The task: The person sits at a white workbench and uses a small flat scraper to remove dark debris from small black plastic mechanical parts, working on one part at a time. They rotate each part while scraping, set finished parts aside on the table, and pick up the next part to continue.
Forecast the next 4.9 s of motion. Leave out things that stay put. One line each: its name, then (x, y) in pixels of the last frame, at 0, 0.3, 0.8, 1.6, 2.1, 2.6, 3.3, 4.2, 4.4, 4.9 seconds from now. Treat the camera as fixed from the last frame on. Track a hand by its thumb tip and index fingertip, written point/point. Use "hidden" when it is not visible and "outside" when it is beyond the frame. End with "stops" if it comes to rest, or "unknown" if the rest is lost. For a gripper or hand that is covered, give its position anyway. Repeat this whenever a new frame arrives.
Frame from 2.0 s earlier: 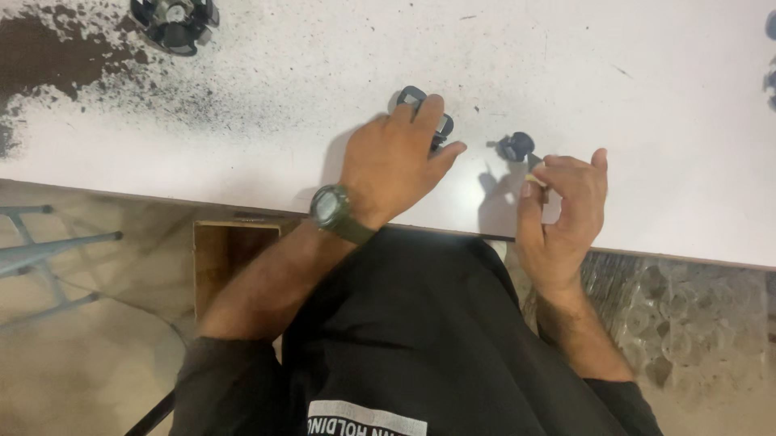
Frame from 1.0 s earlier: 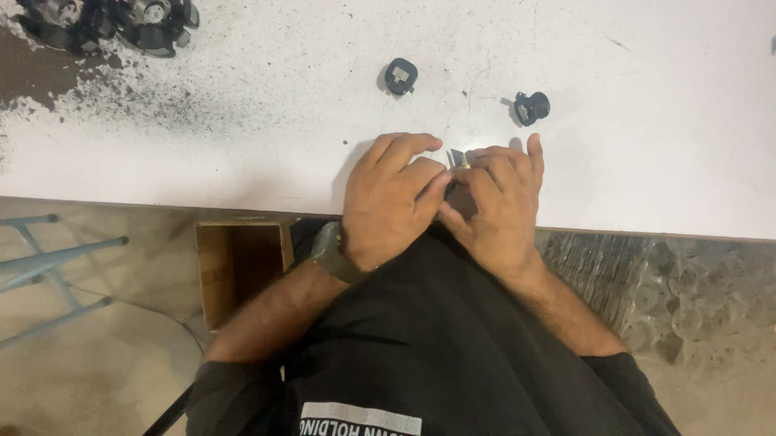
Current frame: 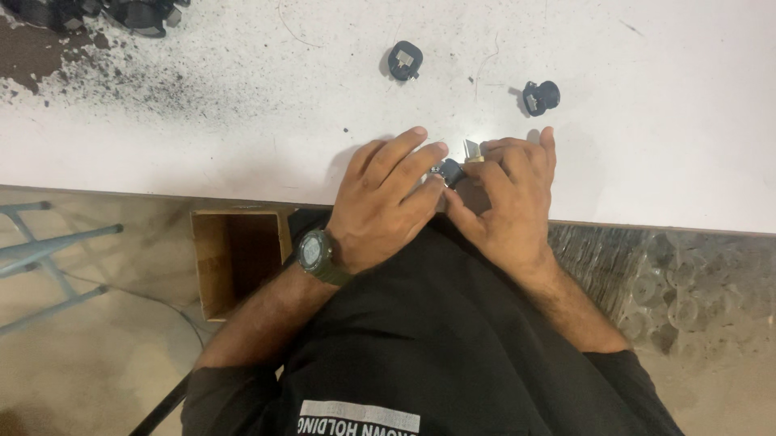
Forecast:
small flat scraper with taped handle: (473, 154) (469, 154) (467, 155) (457, 204) (448, 204) (448, 202) (447, 206) (453, 212) (454, 192) (456, 141)
small black plastic bobbin: (447, 173) (445, 177) (439, 176) (440, 169) (432, 170) (431, 167) (432, 171) (436, 171) (435, 169) (437, 163)
left hand: (439, 196)/(439, 184) (436, 196)/(441, 179) (411, 198)/(412, 191) (427, 187)/(427, 178) (423, 195)/(421, 193) (412, 183)/(412, 180) (420, 190)/(419, 180) (420, 186)/(422, 175) (418, 182)/(424, 171) (427, 165)/(424, 155)
right hand: (450, 198)/(466, 171) (447, 198)/(463, 171) (440, 195)/(457, 172) (449, 199)/(454, 191) (436, 198)/(443, 191) (439, 196)/(443, 189) (436, 198)/(441, 193) (444, 197)/(447, 199) (443, 192)/(441, 194) (438, 186)/(445, 149)

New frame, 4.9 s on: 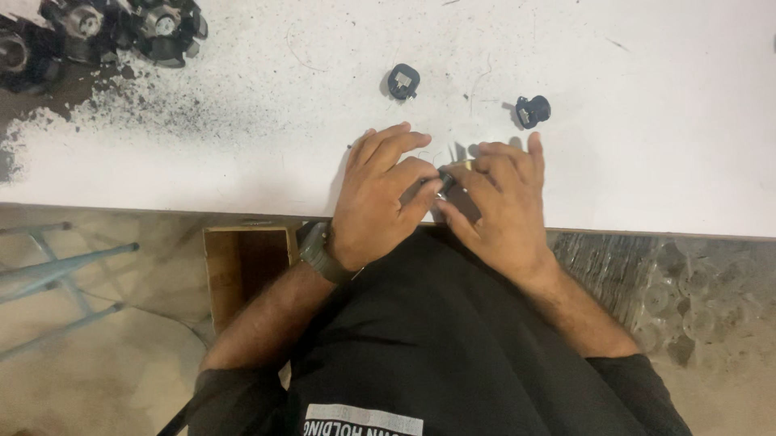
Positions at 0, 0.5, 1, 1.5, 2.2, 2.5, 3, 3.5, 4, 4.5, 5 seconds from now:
small flat scraper with taped handle: (463, 162) (456, 169) (448, 169) (445, 161) (455, 219) (453, 222) (450, 222) (444, 225) (497, 182) (500, 155) (455, 202)
small black plastic bobbin: (444, 184) (435, 186) (429, 185) (428, 183) (438, 181) (439, 182) (438, 182) (437, 183) (484, 148) (547, 123) (547, 123)
small black plastic bobbin: (403, 81) (403, 81) (403, 81) (403, 81) (403, 81) (403, 81) (403, 81) (403, 81) (403, 81) (424, 130) (436, 173)
left hand: (434, 187)/(430, 177) (409, 193)/(406, 193) (399, 194)/(397, 194) (403, 189)/(399, 185) (421, 195)/(416, 190) (418, 195)/(415, 190) (416, 197)/(411, 192) (410, 197)/(408, 192) (416, 148)/(406, 145) (429, 142)/(429, 109) (430, 189)/(431, 165)
right hand: (447, 208)/(452, 170) (432, 207)/(444, 182) (421, 207)/(436, 181) (425, 205)/(433, 174) (445, 214)/(452, 208) (442, 216)/(448, 210) (440, 218)/(447, 212) (435, 219)/(439, 215) (486, 174)/(493, 164) (498, 176)/(487, 163) (450, 237)/(453, 223)

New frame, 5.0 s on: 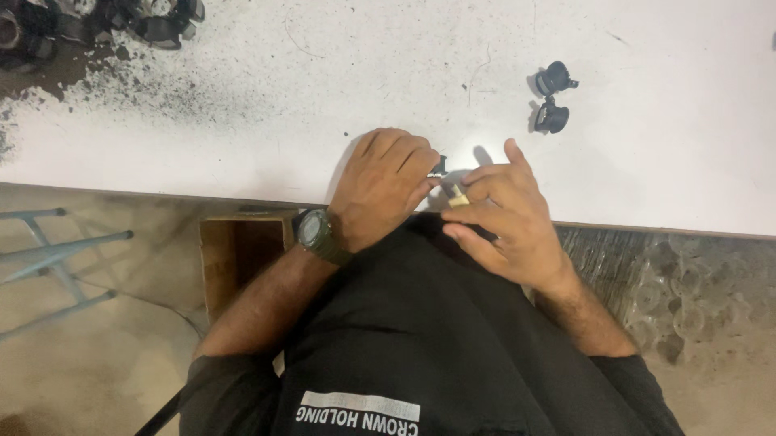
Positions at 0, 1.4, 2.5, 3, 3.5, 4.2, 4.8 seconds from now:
small flat scraper with taped handle: (456, 197) (459, 212) (463, 220) (465, 223) (487, 161) (465, 166) (459, 166)
small black plastic bobbin: (438, 166) (441, 183) (445, 185) (450, 184) (449, 179) (440, 186) (437, 189)
left hand: (431, 184)/(433, 160) (430, 203)/(426, 190) (428, 202)/(427, 196) (431, 203)/(433, 193) (422, 191)/(416, 164) (415, 195)/(414, 195) (419, 191)/(419, 187)
right hand: (450, 232)/(453, 218) (455, 221)/(467, 205) (456, 216)/(462, 208) (459, 212)/(461, 212) (474, 197)/(473, 178) (440, 204)/(453, 179) (441, 208)/(446, 178)

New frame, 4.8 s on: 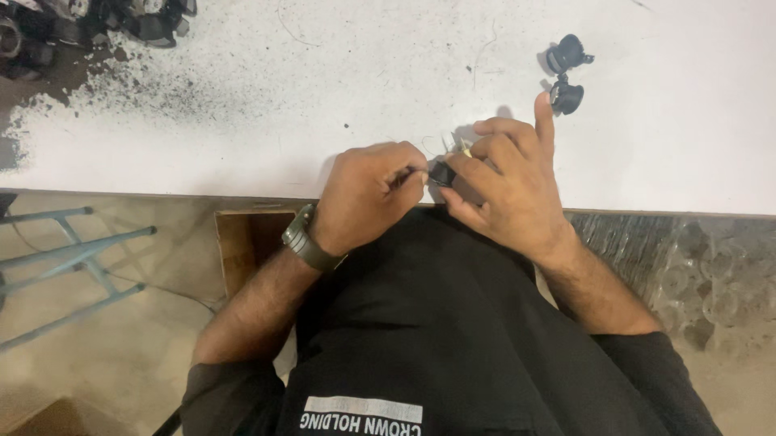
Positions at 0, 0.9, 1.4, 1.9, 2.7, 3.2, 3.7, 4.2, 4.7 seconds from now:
small flat scraper with taped handle: (463, 149) (480, 191) (471, 199) (474, 201) (560, 56) outside (401, 196) (527, 145) (524, 149)
small black plastic bobbin: (441, 174) (460, 161) (460, 162) (461, 161) (520, 142) hidden hidden hidden hidden
round black stator with metal hub: (154, 10) (154, 10) (154, 10) (154, 10) (154, 10) (154, 10) outside (333, 163) (470, 168)
left hand: (422, 177)/(422, 173) (443, 177)/(439, 174) (440, 175)/(437, 174) (441, 175)/(440, 174) (440, 171)/(450, 164) (250, 166)/(253, 168) (220, 40)/outside (375, 169)/(326, 56) (468, 206)/(473, 144)
right hand: (447, 193)/(450, 162) (477, 196)/(489, 185) (466, 197)/(469, 191) (468, 197)/(473, 193) (513, 167)/(518, 160) outside (407, 209)/(393, 184) (530, 157)/(548, 135) (523, 162)/(542, 142)

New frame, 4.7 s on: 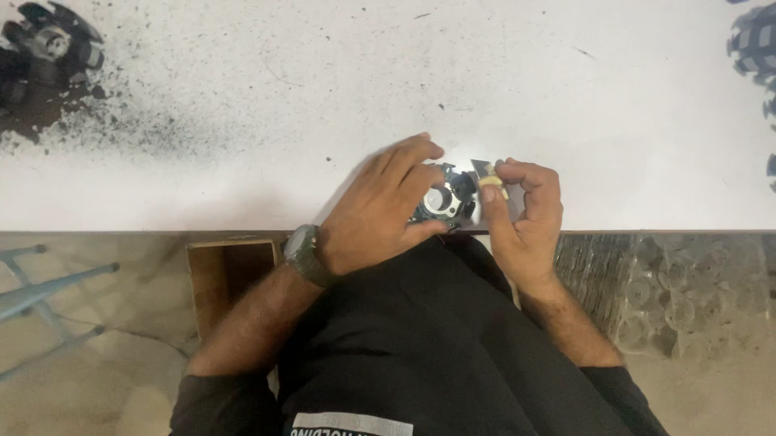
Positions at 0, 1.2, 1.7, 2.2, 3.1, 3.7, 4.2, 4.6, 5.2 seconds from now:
small flat scraper with taped handle: (489, 178) (455, 192) (451, 216) (450, 210) (451, 208) (456, 186) (449, 193) stops
round black stator with metal hub: (441, 197) (422, 195) (416, 196) (416, 194) (416, 190) (417, 192) (412, 192) (410, 199) (407, 198)
left hand: (441, 232)/(443, 175) (413, 223)/(417, 194) (416, 199)/(414, 184) (421, 201)/(419, 190) (419, 192)/(414, 179) (407, 185)/(401, 173) (408, 187)/(398, 172) (400, 181)/(396, 174) (397, 176)/(393, 172)
right hand: (488, 189)/(504, 171) (447, 191)/(462, 176) (440, 209)/(448, 199) (440, 208)/(446, 196) (446, 205)/(444, 194) (446, 186)/(452, 177) (439, 187)/(446, 176) (438, 191)/(443, 180) (435, 193)/(441, 181)

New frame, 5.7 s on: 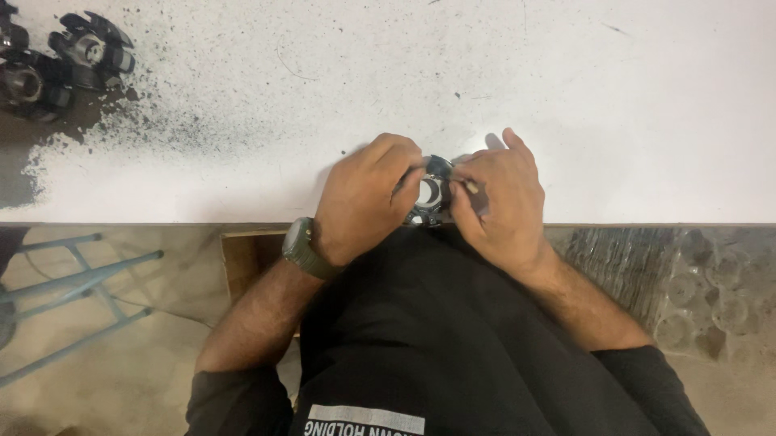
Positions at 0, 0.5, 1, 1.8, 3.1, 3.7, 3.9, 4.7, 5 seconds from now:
small flat scraper with taped handle: (468, 185) (462, 200) (461, 203) (603, 114) (506, 171) (486, 176) (485, 180) (482, 198) (480, 195)
round black stator with metal hub: (428, 191) (429, 192) (429, 193) (684, 22) hidden hidden hidden hidden hidden
round black stator with metal hub: (92, 50) (92, 50) (92, 50) hidden (440, 167) (442, 190) (436, 179) (442, 178) (443, 176)
right hand: (456, 184)/(460, 172) (449, 196)/(451, 188) (448, 193)/(450, 185) (601, 123)/(619, 113) (507, 178)/(519, 165) (474, 175)/(480, 162) (471, 164)/(474, 150) (470, 194)/(477, 182) (470, 194)/(475, 184)

